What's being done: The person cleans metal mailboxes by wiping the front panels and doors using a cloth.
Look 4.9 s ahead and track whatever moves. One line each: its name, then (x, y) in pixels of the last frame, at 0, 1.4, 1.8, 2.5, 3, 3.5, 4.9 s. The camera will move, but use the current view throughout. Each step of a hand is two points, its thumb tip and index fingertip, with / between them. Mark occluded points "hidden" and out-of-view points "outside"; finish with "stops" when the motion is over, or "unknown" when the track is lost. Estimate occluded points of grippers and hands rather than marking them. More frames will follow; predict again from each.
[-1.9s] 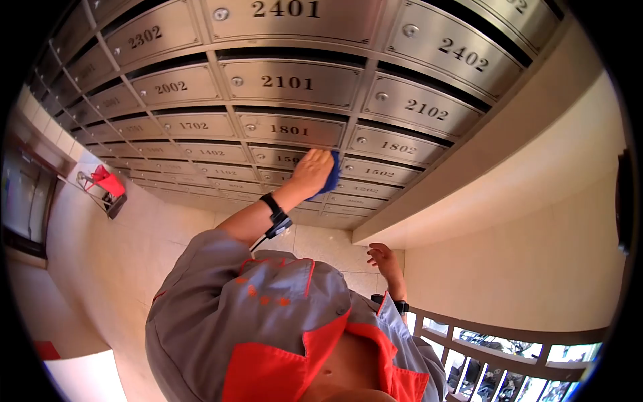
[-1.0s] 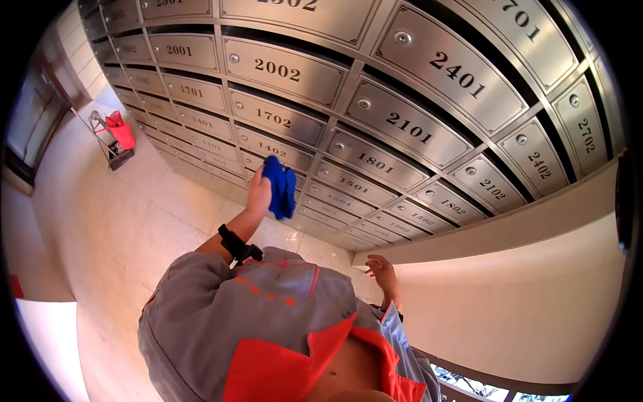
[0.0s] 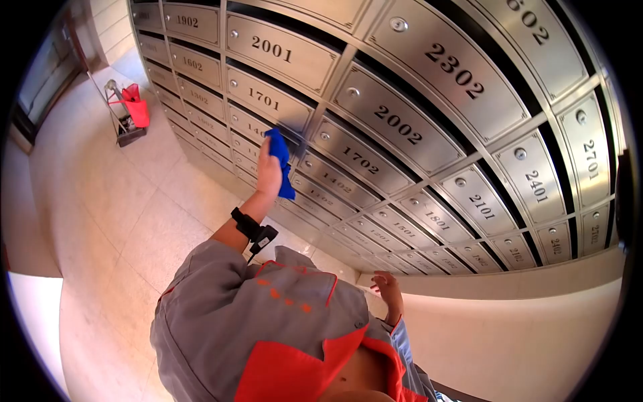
blue cleaning cloth: (280, 161) (222, 116) (201, 111) (157, 88) (153, 81) (161, 98) (209, 128)
left hand: (277, 155)/(277, 138) (213, 110)/(216, 96) (191, 94)/(197, 79) (168, 85)/(165, 72) (148, 68)/(149, 58) (156, 92)/(153, 89) (209, 133)/(212, 128)
right hand: (375, 279)/(374, 273) (352, 265)/(350, 261) (337, 215)/(338, 207) outside outside outside (250, 22)/(250, 5)

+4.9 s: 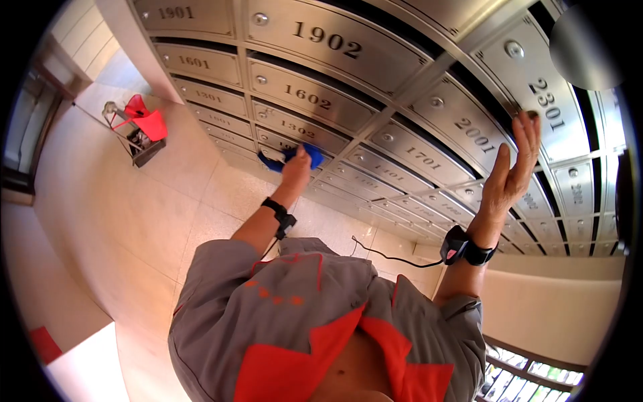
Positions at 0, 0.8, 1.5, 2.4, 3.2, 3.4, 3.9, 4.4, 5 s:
blue cleaning cloth: (301, 157) (350, 183) (406, 218) (404, 213) (438, 226) (451, 249) (470, 243) (468, 248) (494, 253)
left hand: (303, 164)/(304, 155) (339, 191)/(348, 170) (396, 210)/(409, 190) (382, 207)/(388, 201) (517, 202)/(522, 196) (542, 208)/(550, 201) (544, 202)/(557, 195) stops
right hand: (506, 140)/(514, 119) (456, 259)/(458, 251) (427, 259)/(428, 252) (417, 199)/(409, 199) (451, 225)/(445, 225) (458, 244)/(460, 242) (469, 246)/(477, 239) (472, 253)/(478, 251) (491, 254)/(498, 250)

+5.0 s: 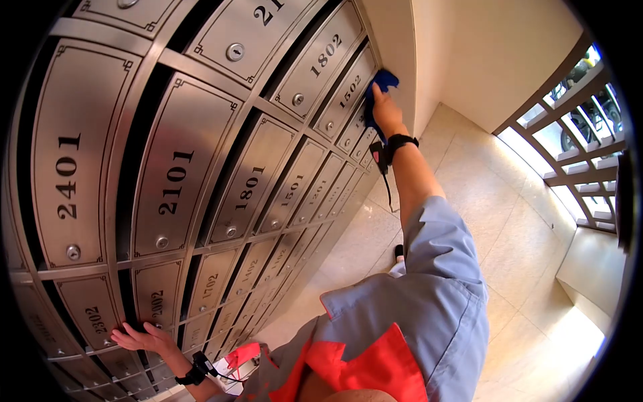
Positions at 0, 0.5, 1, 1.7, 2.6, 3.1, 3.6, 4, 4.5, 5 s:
blue cleaning cloth: (378, 93) (381, 137) (384, 114) (345, 183) (307, 251) (286, 288) (282, 293) (276, 304) (266, 318) (264, 359)
left hand: (142, 323)/(121, 322) (143, 320)/(121, 322) (144, 319)/(122, 320) (144, 320)/(121, 321) (183, 351)/(167, 346) (251, 382)/(243, 376) (265, 385)/(257, 380) (274, 385)/(268, 381) (268, 368)/(264, 364) (258, 356)/(261, 353)
right hand: (378, 102)/(372, 85) (388, 134)/(389, 117) (384, 121)/(381, 106) (349, 187)/(344, 170) (310, 250)/(305, 234) (288, 283)/(278, 268) (283, 290)/(276, 276) (276, 304)/(267, 290) (268, 321)/(259, 309) (264, 358)/(255, 354)

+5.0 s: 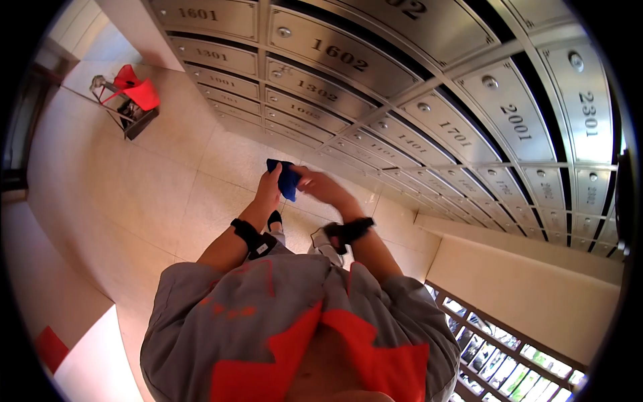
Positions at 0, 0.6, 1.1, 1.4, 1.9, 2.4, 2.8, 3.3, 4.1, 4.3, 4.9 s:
blue cleaning cloth: (286, 178) (268, 114) (323, 148) (254, 127) (223, 102) (228, 124) (206, 109) (262, 127) (329, 160) (335, 166) (377, 186)
left hand: (277, 162)/(285, 166) (277, 123)/(275, 118) (319, 144)/(321, 137) (253, 124)/(252, 116) (227, 105)/(226, 93) (219, 117)/(212, 113) (216, 110)/(214, 102) (267, 128)/(259, 117) (323, 153)/(317, 139) (335, 162)/(329, 147) (376, 179)/(373, 164)
right hand: (307, 184)/(300, 164) (498, 101)/(536, 92) (492, 101)/(537, 96) (490, 99)/(536, 93) unknown

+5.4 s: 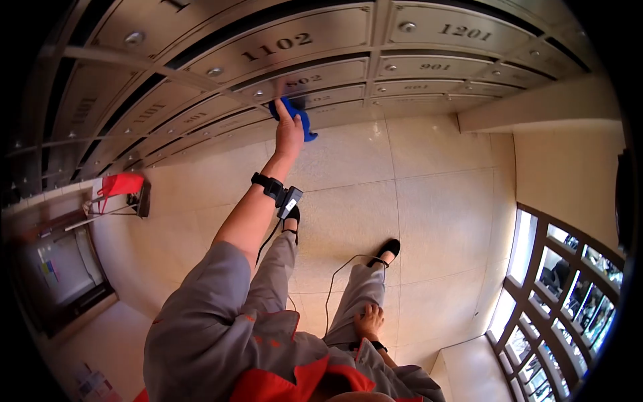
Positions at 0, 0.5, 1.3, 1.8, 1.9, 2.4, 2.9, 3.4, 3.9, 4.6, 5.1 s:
blue cleaning cloth: (296, 118) (378, 110) (460, 110) (486, 113) (494, 113) (507, 114) (463, 116) (477, 118) (472, 121) (433, 141) (390, 184)
left hand: (301, 113)/(279, 94) (378, 112)/(366, 85) (460, 106)/(461, 77) (490, 99)/(494, 76) (498, 98)/(504, 77) (507, 101)/(519, 87) (472, 103)/(477, 89) (488, 103)/(493, 88) (473, 108)/(479, 91) (424, 134)/(424, 118) (388, 155)/(391, 153)
right hand: (358, 315)/(367, 304) (367, 312)/(376, 300) (376, 308)/(388, 296) (383, 306)/(394, 295) (383, 306)/(394, 295) (383, 307)/(395, 294) (380, 307)/(392, 293) (381, 304)/(392, 291) (378, 305)/(389, 292) (368, 308)/(378, 297) (365, 307)/(374, 297)

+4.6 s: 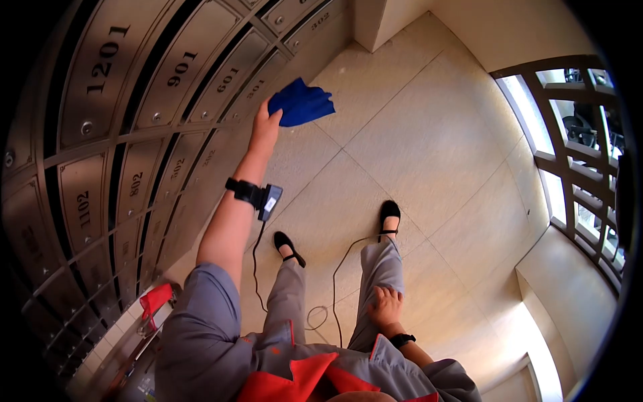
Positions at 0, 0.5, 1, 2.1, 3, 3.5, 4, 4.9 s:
blue cleaning cloth: (300, 104) (292, 182) (234, 119) (276, 89) (208, 162) (194, 186) (181, 209) (172, 232)
left hand: (281, 108)/(272, 92) (265, 159)/(270, 153) (247, 121)/(241, 124) (276, 94)/(278, 90) (214, 170)/(201, 169) (191, 187)/(198, 190) (195, 202)/(186, 201) (177, 227)/(171, 230)
right hand: (372, 304)/(377, 288) (370, 304)/(374, 289) (373, 303)/(378, 288) (371, 303)/(376, 288) (370, 303)/(372, 290) (368, 302)/(369, 289) (364, 297)/(364, 284) (354, 283)/(355, 272)

